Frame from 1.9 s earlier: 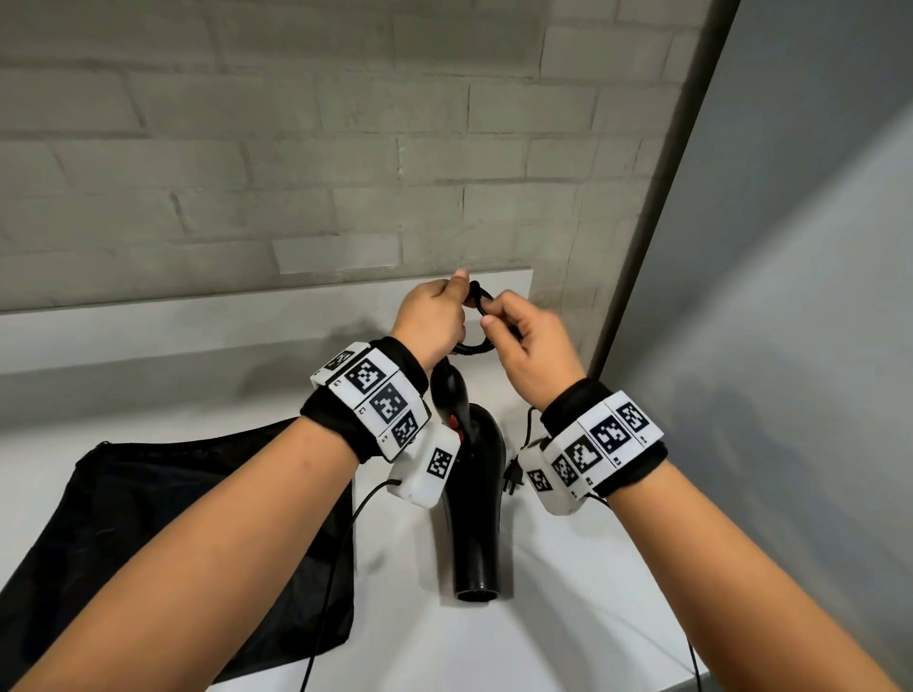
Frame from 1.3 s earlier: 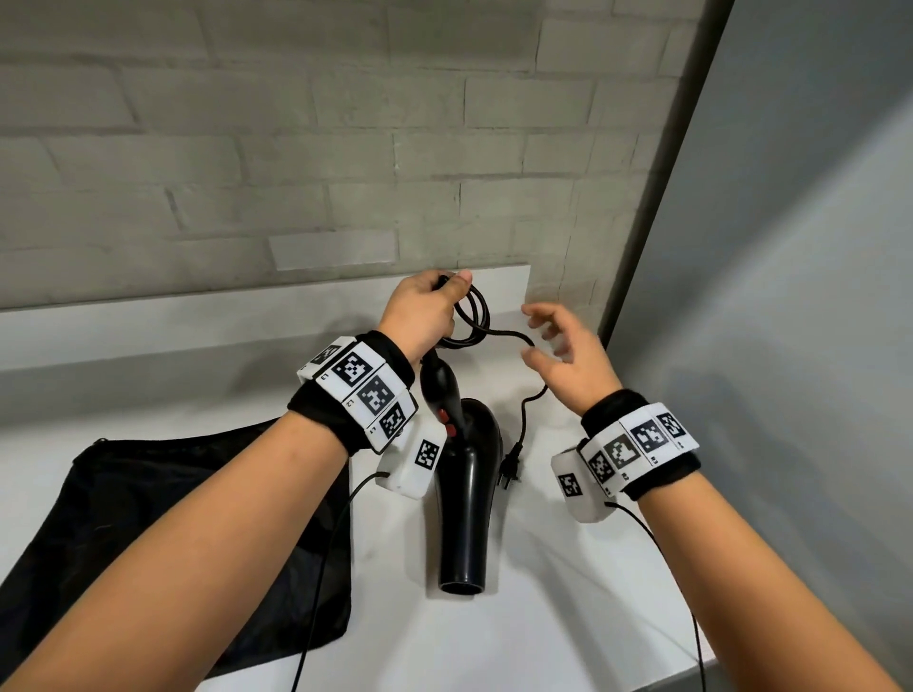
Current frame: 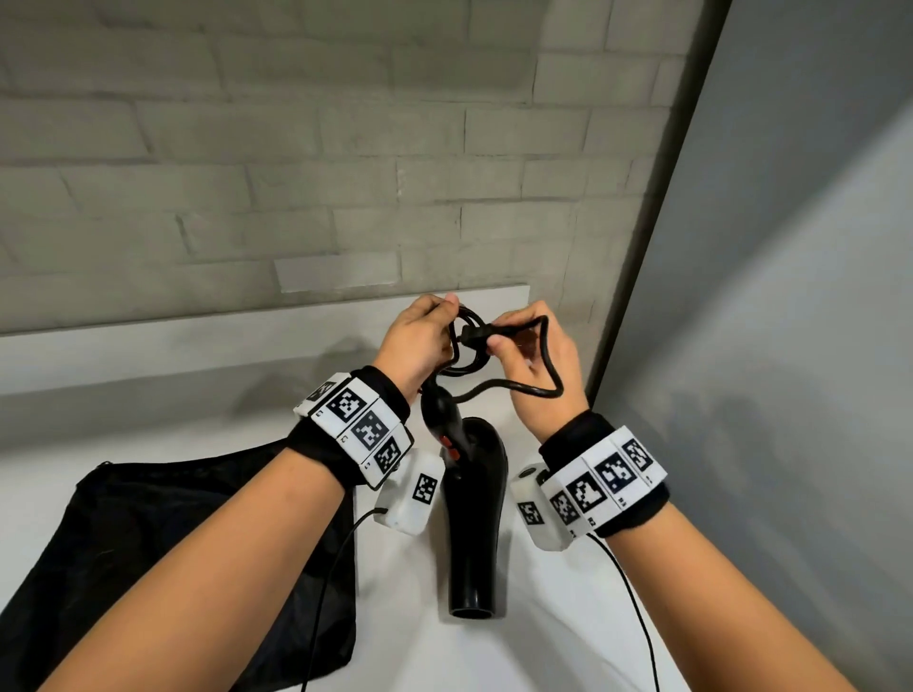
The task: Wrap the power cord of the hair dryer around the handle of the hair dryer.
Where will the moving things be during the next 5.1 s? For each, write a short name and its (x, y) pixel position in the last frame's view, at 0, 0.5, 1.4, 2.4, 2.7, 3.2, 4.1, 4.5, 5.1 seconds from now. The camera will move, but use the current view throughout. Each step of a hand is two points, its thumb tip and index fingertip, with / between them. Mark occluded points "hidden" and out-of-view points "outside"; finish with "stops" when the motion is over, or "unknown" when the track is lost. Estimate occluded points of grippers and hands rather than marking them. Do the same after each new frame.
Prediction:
black hair dryer with power cord: (472, 475) (471, 476) (475, 474) (471, 474) (469, 473) (472, 477) (482, 478) (455, 468) (454, 462)
left hand: (453, 295)/(455, 313) (474, 306)/(485, 319) (460, 287)/(461, 314) (470, 321)/(460, 313) (461, 320)/(469, 315) (474, 313)/(476, 344) (458, 304)/(459, 327) (445, 285)/(454, 300) (457, 282)/(463, 298)
right hand: (490, 332)/(496, 330) (472, 349)/(475, 337) (532, 430)/(532, 431) (492, 390)/(484, 388) (485, 359)/(479, 377) (500, 285)/(496, 299) (486, 363)/(485, 357) (544, 438)/(548, 445) (517, 351)/(528, 347)

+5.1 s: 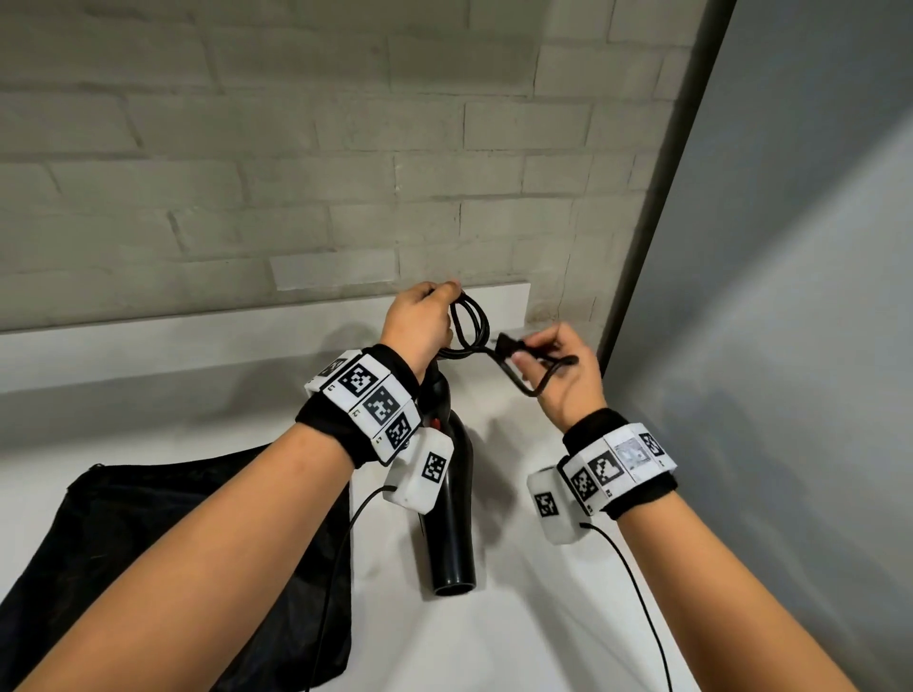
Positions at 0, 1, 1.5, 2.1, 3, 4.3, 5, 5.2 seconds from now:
left hand: (455, 282)/(461, 299) (481, 291)/(487, 303) (441, 286)/(444, 305) (464, 288)/(462, 304) (473, 304)/(470, 299) (489, 299)/(481, 308) (461, 293)/(460, 294) (455, 291)/(461, 295)
right hand: (517, 353)/(528, 349) (470, 337)/(472, 292) (519, 400)/(519, 412) (468, 350)/(450, 328) (484, 354)/(469, 371) (488, 342)/(475, 330) (542, 409)/(535, 415) (544, 378)/(536, 385)

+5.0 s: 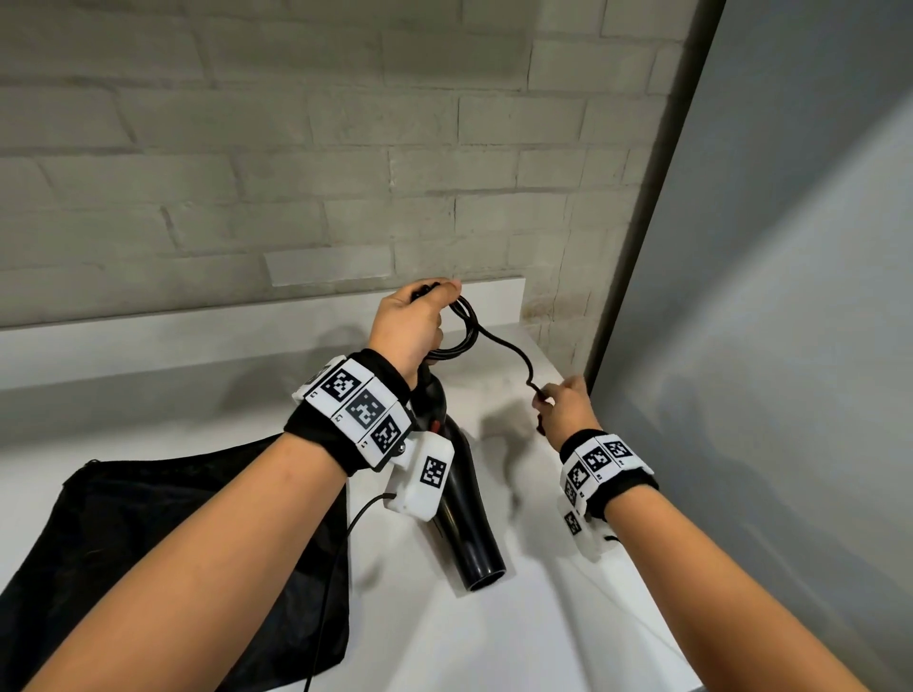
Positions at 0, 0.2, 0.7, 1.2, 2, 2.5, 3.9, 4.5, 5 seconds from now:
left hand: (456, 286)/(455, 287) (450, 284)/(456, 288) (450, 278)/(457, 291) (460, 281)/(469, 287) (463, 286)/(469, 304) (468, 290)/(474, 309) (493, 314)/(489, 320) (491, 297)/(477, 323) (484, 290)/(481, 313)
right hand: (537, 402)/(531, 409) (540, 371)/(532, 378) (513, 310)/(501, 302) (503, 338)/(477, 333) (465, 356)/(462, 385) (503, 404)/(502, 413) (503, 297)/(492, 306) (510, 296)/(501, 303) (496, 325)/(483, 325)

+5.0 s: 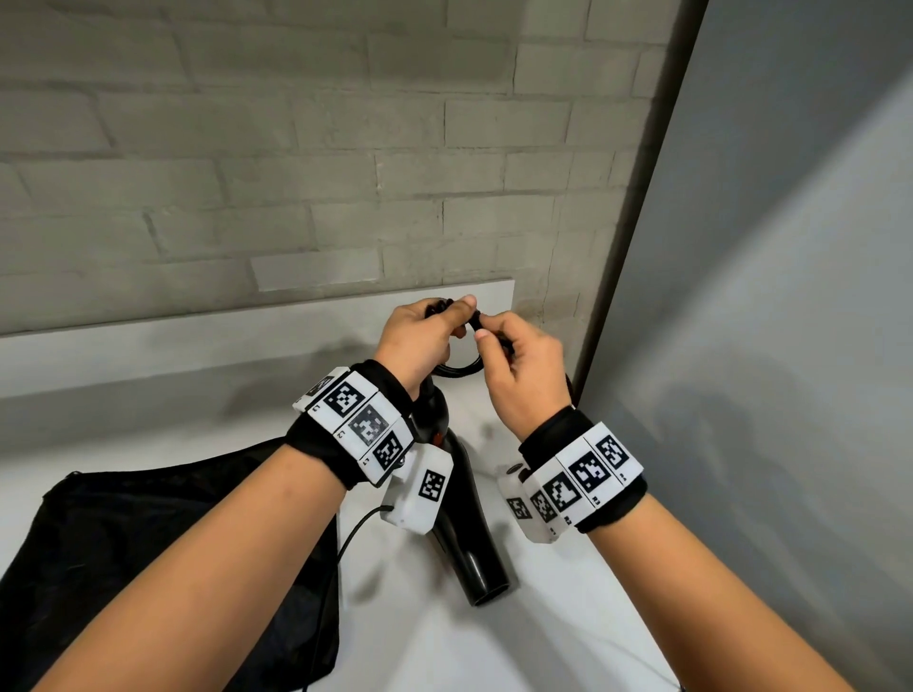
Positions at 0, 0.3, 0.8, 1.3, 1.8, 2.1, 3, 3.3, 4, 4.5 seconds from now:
left hand: (471, 294)/(468, 317) (487, 303)/(466, 321) (482, 304)/(466, 313) (450, 293)/(437, 311) (455, 294)/(441, 314) (461, 293)/(452, 310) (464, 314)/(463, 325) (460, 301)/(448, 318) (470, 306)/(467, 306) (472, 301)/(470, 306)
right hand: (483, 329)/(470, 329) (471, 348)/(461, 337) (466, 359)/(453, 324) (522, 379)/(519, 385) (542, 363)/(536, 359) (500, 338)/(499, 336) (446, 354)/(447, 319) (452, 350)/(448, 374) (505, 421)/(495, 425) (479, 353)/(471, 361)

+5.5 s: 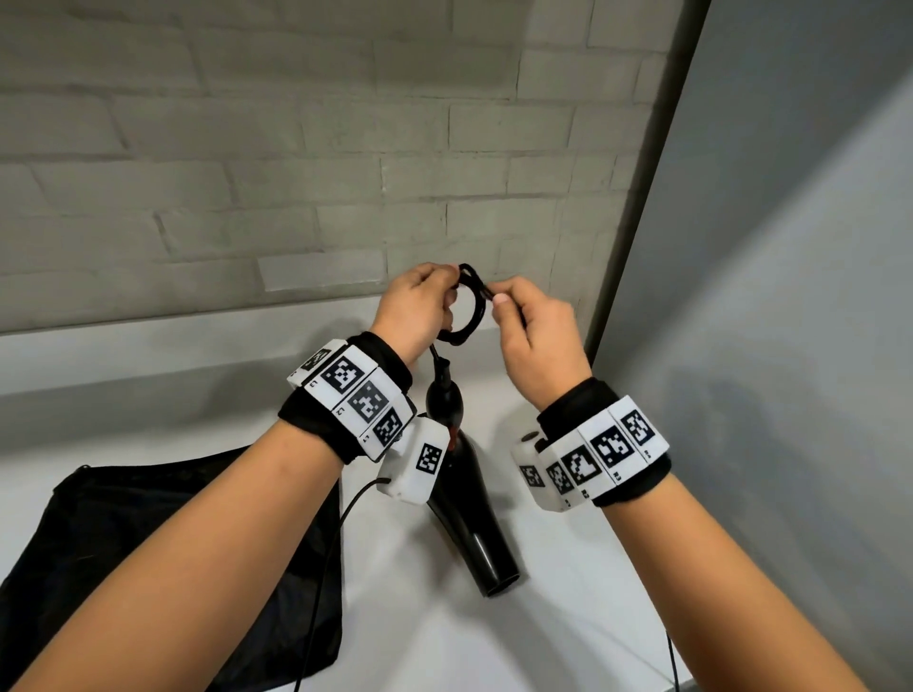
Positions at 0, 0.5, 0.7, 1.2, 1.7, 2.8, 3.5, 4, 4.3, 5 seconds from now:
left hand: (449, 271)/(461, 281) (412, 270)/(431, 263) (412, 271)/(429, 263) (419, 267)/(437, 261) (416, 270)/(436, 273) (437, 274)/(456, 278) (465, 282)/(457, 282) (494, 302)/(496, 295) (504, 282)/(501, 264) (441, 265)/(452, 264)
right hand: (498, 290)/(481, 296) (503, 375)/(492, 378) (503, 386)/(497, 392) (507, 290)/(485, 293) (500, 290)/(493, 287) (459, 307)/(454, 295) (492, 361)/(477, 369) (503, 273)/(492, 291) (516, 245)/(508, 263) (526, 349)/(514, 333)

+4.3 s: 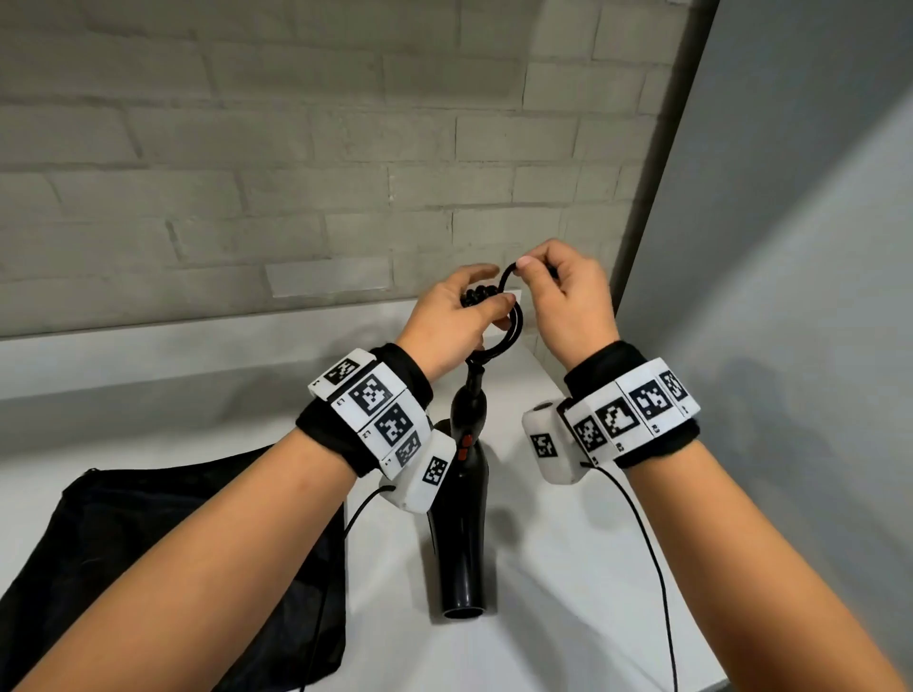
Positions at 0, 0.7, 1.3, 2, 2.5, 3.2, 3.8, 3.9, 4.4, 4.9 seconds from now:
black hair dryer with power cord: (459, 482) (465, 481) (467, 479) (471, 480) (470, 482) (472, 482) (480, 477) (481, 474) (490, 467) (487, 467)
left hand: (510, 291)/(506, 273) (447, 273)/(458, 273) (471, 274)/(479, 273) (498, 268)/(499, 295) (486, 300)/(480, 285) (513, 300)/(511, 295) (492, 268)/(496, 271) (491, 267)/(493, 270) (496, 267)/(504, 271) (514, 268)/(508, 287)
right hand: (521, 255)/(514, 272) (531, 357)/(519, 341) (503, 309)/(498, 305) (502, 328)/(483, 311) (503, 360)/(492, 355) (534, 265)/(521, 272) (532, 318)/(511, 323) (524, 336)/(509, 332) (513, 298)/(520, 287) (489, 319)/(494, 304)

